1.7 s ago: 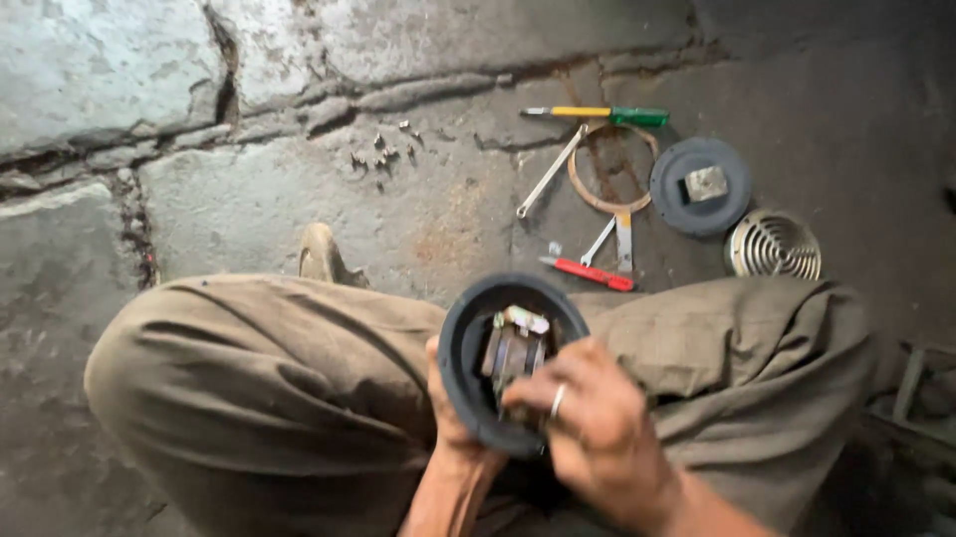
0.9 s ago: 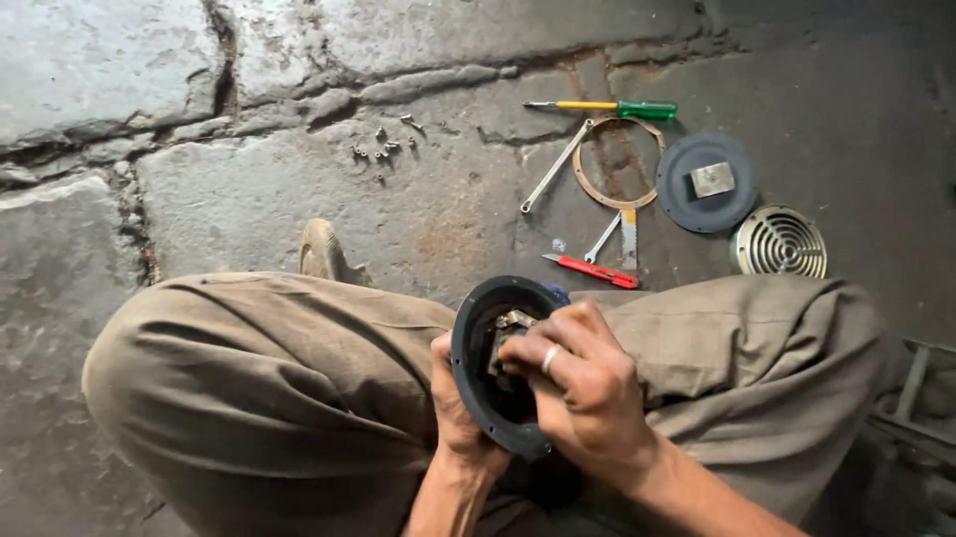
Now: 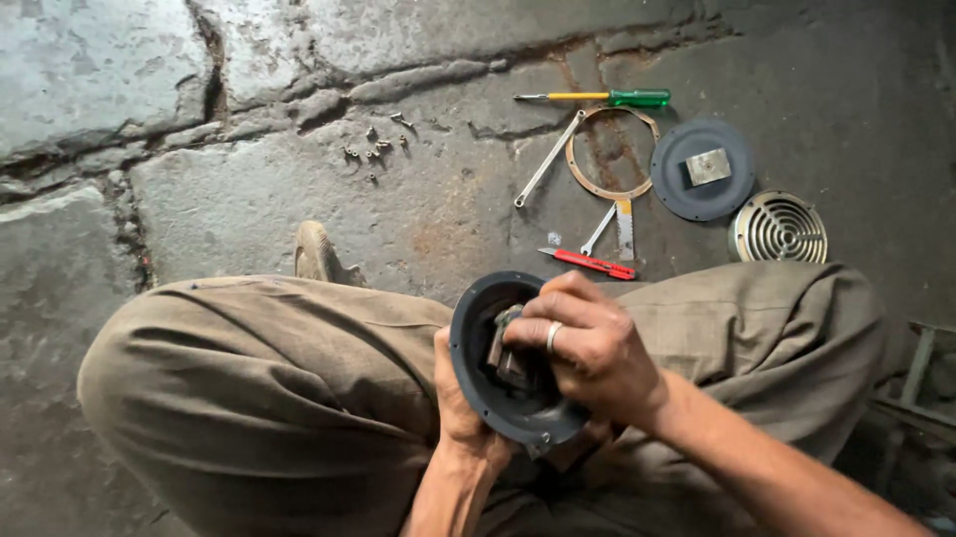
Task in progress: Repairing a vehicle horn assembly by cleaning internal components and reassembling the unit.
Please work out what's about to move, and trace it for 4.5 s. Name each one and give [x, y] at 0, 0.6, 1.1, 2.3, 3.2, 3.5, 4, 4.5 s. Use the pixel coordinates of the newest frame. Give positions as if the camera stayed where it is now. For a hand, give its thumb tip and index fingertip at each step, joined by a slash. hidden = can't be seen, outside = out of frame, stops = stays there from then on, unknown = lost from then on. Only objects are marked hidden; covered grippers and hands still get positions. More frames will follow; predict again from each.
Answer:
black horn housing with coil: [518, 358] [521, 355] [521, 375] [530, 378] stops
dark green scouring pad: hidden [510, 318] [550, 440] [522, 382] [530, 372] [528, 369] [526, 362] [524, 356]
left hand: [455, 316]/[510, 310] [449, 318]/[506, 313] [451, 329]/[510, 325] [460, 333]/[515, 328] [474, 335]/[517, 313] [466, 339]/[511, 313] [470, 332]/[508, 308] [466, 334]/[508, 303]
right hand: [543, 342]/[511, 329] [550, 335]/[517, 319] [553, 386]/[553, 384] [534, 404]/[556, 383] [528, 386]/[543, 355] [522, 404]/[518, 386] [530, 360]/[526, 341] [534, 367]/[532, 348]

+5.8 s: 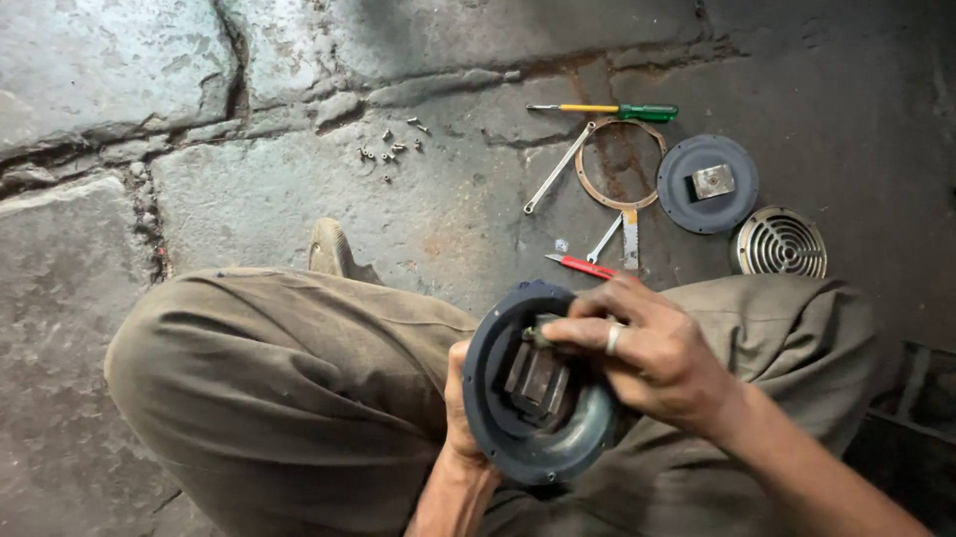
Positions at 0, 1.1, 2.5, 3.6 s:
black horn housing with coil: [541, 383] [526, 380] [514, 373] [531, 374]
dark green scouring pad: [541, 334] [565, 323] [549, 440] [583, 311]
left hand: [473, 337]/[518, 341] [457, 333]/[498, 338] [432, 346]/[496, 305] [456, 341]/[493, 344]
right hand: [578, 347]/[554, 323] [595, 344]/[571, 321] [562, 448]/[552, 417] [617, 324]/[595, 312]

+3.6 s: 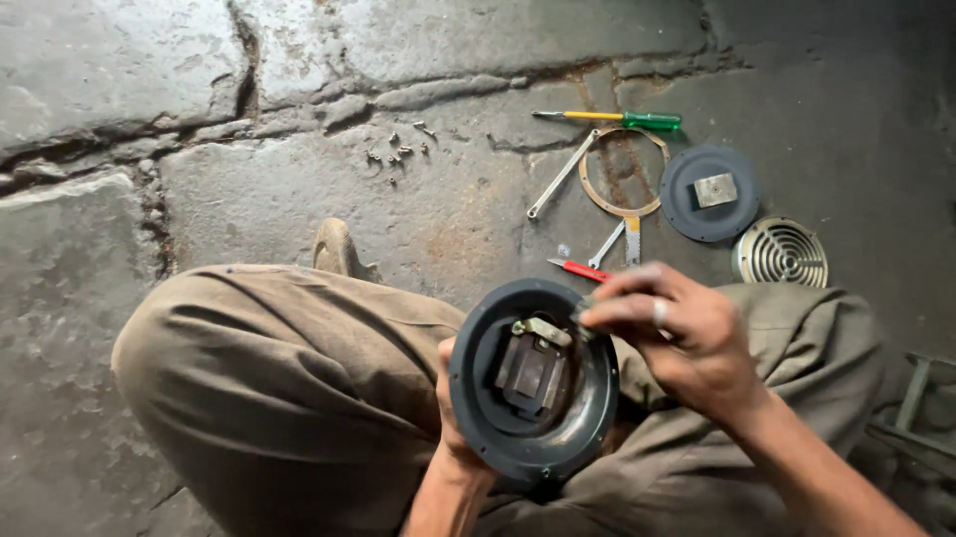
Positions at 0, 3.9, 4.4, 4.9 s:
black horn housing with coil: [532, 379] hidden hidden [333, 269]
dark green scouring pad: [584, 318] [498, 255] stops
gray horn diaphragm disc: [710, 192] [711, 198] [750, 202] [614, 437]
right hand: [618, 330]/[597, 318] [703, 219]/[723, 179] [780, 207]/[764, 196] [643, 423]/[619, 407]

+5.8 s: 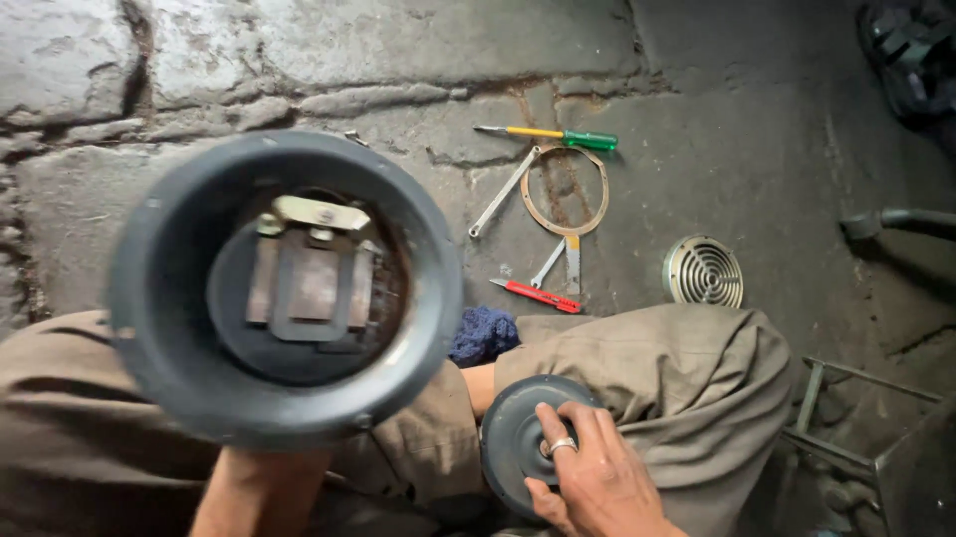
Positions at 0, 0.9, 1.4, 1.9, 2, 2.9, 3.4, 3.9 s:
black horn housing with coil: [287, 288] [455, 373] [480, 417] [506, 402] [509, 409] [469, 414] [450, 425] [452, 427]
gray horn diaphragm disc: [544, 446] [713, 363] [535, 407] [653, 338] [634, 339] [501, 400] [472, 410] [474, 412]
left hand: [339, 333]/[379, 317] [368, 304]/[435, 292] [428, 325]/[492, 348] [456, 327]/[521, 352] [463, 332]/[523, 344] [462, 321]/[526, 350] [441, 318]/[524, 354] [440, 318]/[527, 350]
right hand: [536, 489]/[540, 407] [740, 475]/[735, 361] [581, 423]/[527, 412] [714, 361]/[676, 340] [689, 362]/[653, 344] [574, 427]/[502, 353] [517, 480]/[470, 364] [527, 466]/[473, 374]

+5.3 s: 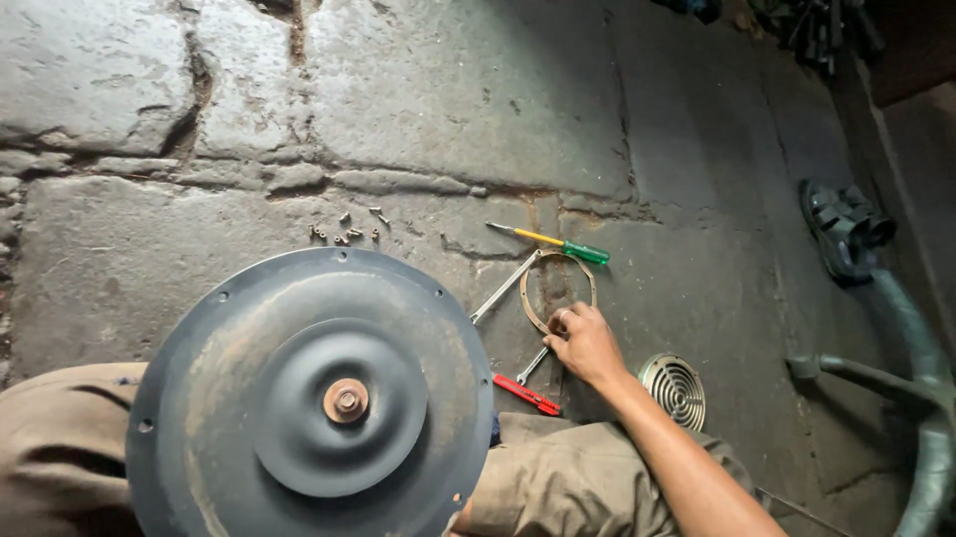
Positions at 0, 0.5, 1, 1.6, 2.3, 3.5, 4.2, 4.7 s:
gray horn diaphragm disc: hidden hidden [454, 429] [491, 458] [497, 467] [511, 526] [517, 522] [518, 519]
tan gasket ring: [559, 294] [553, 328] [531, 451] [484, 470] [508, 459] [507, 517] [514, 514] [515, 511]
right hand: [544, 343]/[551, 327] [603, 318]/[606, 315] [625, 516]/[645, 469] outside outside/[591, 517] [491, 423]/[472, 385] [497, 425]/[476, 387] [501, 415]/[486, 381]

